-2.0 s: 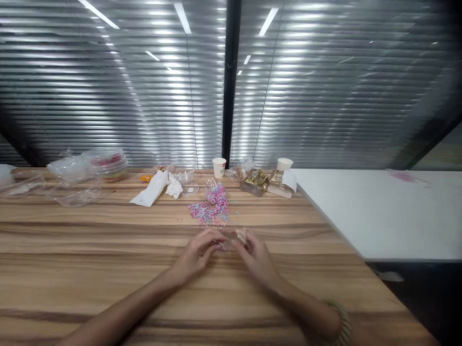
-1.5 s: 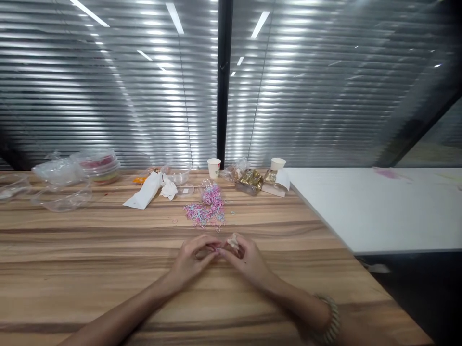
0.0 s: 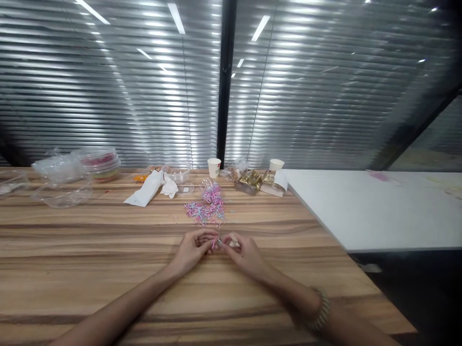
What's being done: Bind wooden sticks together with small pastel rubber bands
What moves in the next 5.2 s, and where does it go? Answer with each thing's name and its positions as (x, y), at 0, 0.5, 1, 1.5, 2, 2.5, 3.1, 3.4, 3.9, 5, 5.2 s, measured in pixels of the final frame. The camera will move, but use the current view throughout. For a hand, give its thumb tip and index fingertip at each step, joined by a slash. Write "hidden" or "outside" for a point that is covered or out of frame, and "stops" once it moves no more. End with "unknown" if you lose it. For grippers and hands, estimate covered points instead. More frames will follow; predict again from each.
bundle of wooden sticks: (234, 243) (237, 237) (229, 250) (235, 239) (233, 241) (227, 235) (224, 238) (220, 244) (219, 253) (218, 251) (215, 256)
left hand: (217, 242)/(218, 238) (218, 244)/(217, 241) (220, 246)/(219, 237) (220, 251)/(221, 237) (219, 245)/(211, 217) (213, 239)/(194, 208) (213, 249)/(200, 214) (216, 252)/(200, 211) (218, 251)/(208, 216) (218, 237)/(212, 231) (218, 238)/(210, 237)
right hand: (224, 246)/(221, 248) (234, 236)/(231, 224) (224, 253)/(221, 250) (229, 242)/(223, 242) (223, 243)/(223, 244) (231, 242)/(221, 229) (226, 238)/(226, 257) (222, 244)/(221, 263) (224, 254)/(224, 266) (225, 249)/(220, 256) (225, 255)/(220, 258)

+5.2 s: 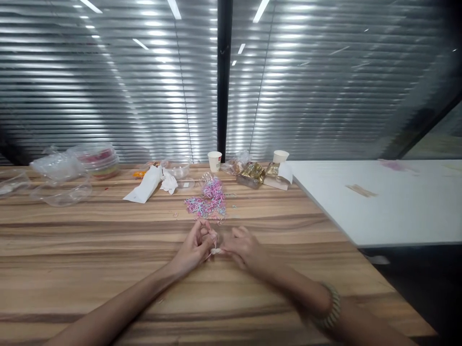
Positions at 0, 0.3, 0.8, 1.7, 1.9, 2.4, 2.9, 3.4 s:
bundle of wooden sticks: (217, 251) (216, 247) (217, 238) (215, 241) (217, 242) (218, 238) (210, 249) (220, 228)
left hand: (218, 234)/(210, 233) (216, 234)/(207, 233) (213, 239)/(202, 240) (213, 241)/(207, 243) (209, 247)/(210, 254) (217, 232)/(206, 233) (210, 240)/(205, 242) (215, 245)/(213, 244)
right hand: (226, 250)/(222, 253) (222, 247)/(223, 254) (221, 237)/(221, 246) (220, 248)/(218, 256) (220, 241)/(220, 254) (221, 237)/(220, 253) (215, 253)/(215, 262) (223, 231)/(219, 242)

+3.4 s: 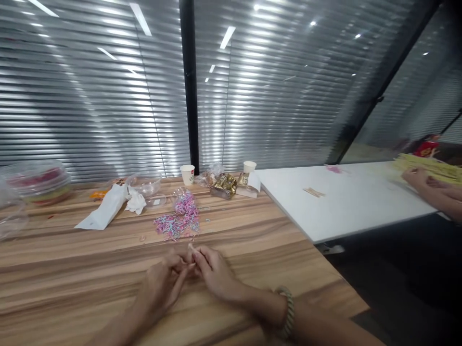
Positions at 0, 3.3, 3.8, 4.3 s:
left hand: (186, 270)/(183, 269) (111, 296)/(123, 279) (116, 289)/(126, 273) (136, 246)/(139, 242)

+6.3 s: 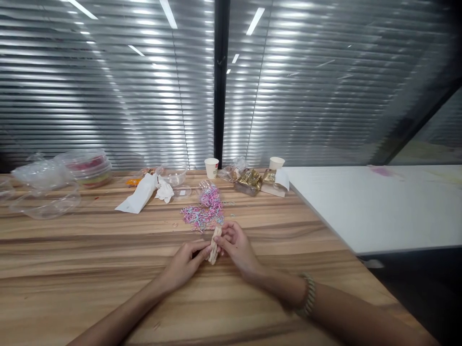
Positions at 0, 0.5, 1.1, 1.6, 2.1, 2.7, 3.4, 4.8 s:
bundle of wooden sticks: (214, 245) (216, 240) (210, 246) (219, 243) (220, 246) (224, 246) (222, 247) (226, 239)
small pink rubber band: hidden hidden hidden hidden hidden hidden (187, 224) (209, 243)
left hand: (214, 249)/(222, 252) (215, 252)/(218, 257) (215, 254)/(212, 258) (211, 249)/(211, 239) (193, 235)/(194, 229) (184, 221)/(183, 222) (192, 228)/(191, 228) (206, 242)/(205, 246)
right hand: (214, 237)/(218, 229) (212, 241)/(213, 241) (206, 252)/(208, 248) (214, 245)/(215, 249) (213, 247)/(211, 254) (217, 243)/(219, 255) (213, 245)/(220, 254) (214, 240)/(214, 243)

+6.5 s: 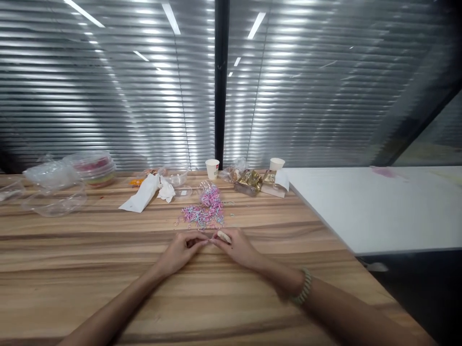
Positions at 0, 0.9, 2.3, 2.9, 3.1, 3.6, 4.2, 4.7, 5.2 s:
bundle of wooden sticks: (224, 236) (225, 232) hidden (206, 241) (209, 237) (206, 245) (217, 224) (206, 250) (213, 233)
small pink rubber band: (211, 238) (210, 247) (215, 251) (199, 237) (198, 234) (205, 239) (217, 236) (205, 243) (211, 236)
left hand: (207, 242)/(212, 242) (211, 249)/(213, 254) (216, 257)/(228, 253) (207, 237)/(206, 237) (206, 236)/(204, 228) (213, 247)/(213, 234) (215, 252)/(224, 246) (207, 232)/(209, 240) (212, 237)/(212, 243)
right hand: (212, 241)/(213, 243) (213, 234)/(216, 239) (215, 255)/(214, 257) (210, 243)/(205, 252) (212, 239)/(210, 248) (210, 244)/(211, 254) (220, 223)/(219, 236) (214, 249)/(209, 251) (218, 237)/(214, 240)

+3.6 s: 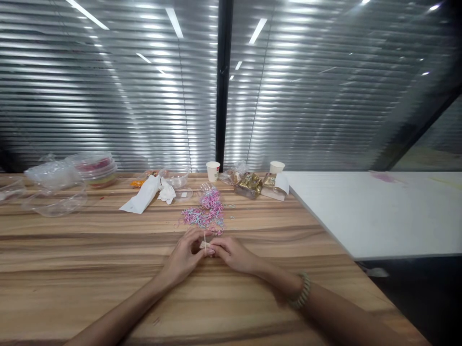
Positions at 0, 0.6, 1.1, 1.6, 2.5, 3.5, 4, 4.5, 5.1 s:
bundle of wooden sticks: (206, 247) (218, 227) (206, 253) (213, 235) hidden (209, 245) (210, 234) (221, 242) (228, 226)
small pink rubber band: (205, 241) (218, 238) (205, 245) (211, 238) hidden hidden (204, 234) (211, 247) (220, 232)
left hand: (213, 250)/(213, 236) (215, 254)/(225, 248) (208, 235)/(210, 242) (213, 240)/(212, 246) (210, 243)/(210, 245) (210, 244)/(205, 245) (204, 236)/(200, 230) (211, 248)/(209, 250) (211, 248)/(217, 235)
right hand: (211, 246)/(211, 256) (221, 225)/(219, 238) (215, 252)/(209, 253) (218, 240)/(214, 242) (216, 249)/(210, 243) (216, 251)/(212, 244) (222, 239)/(217, 233) (213, 249)/(210, 240) (225, 225)/(223, 231)

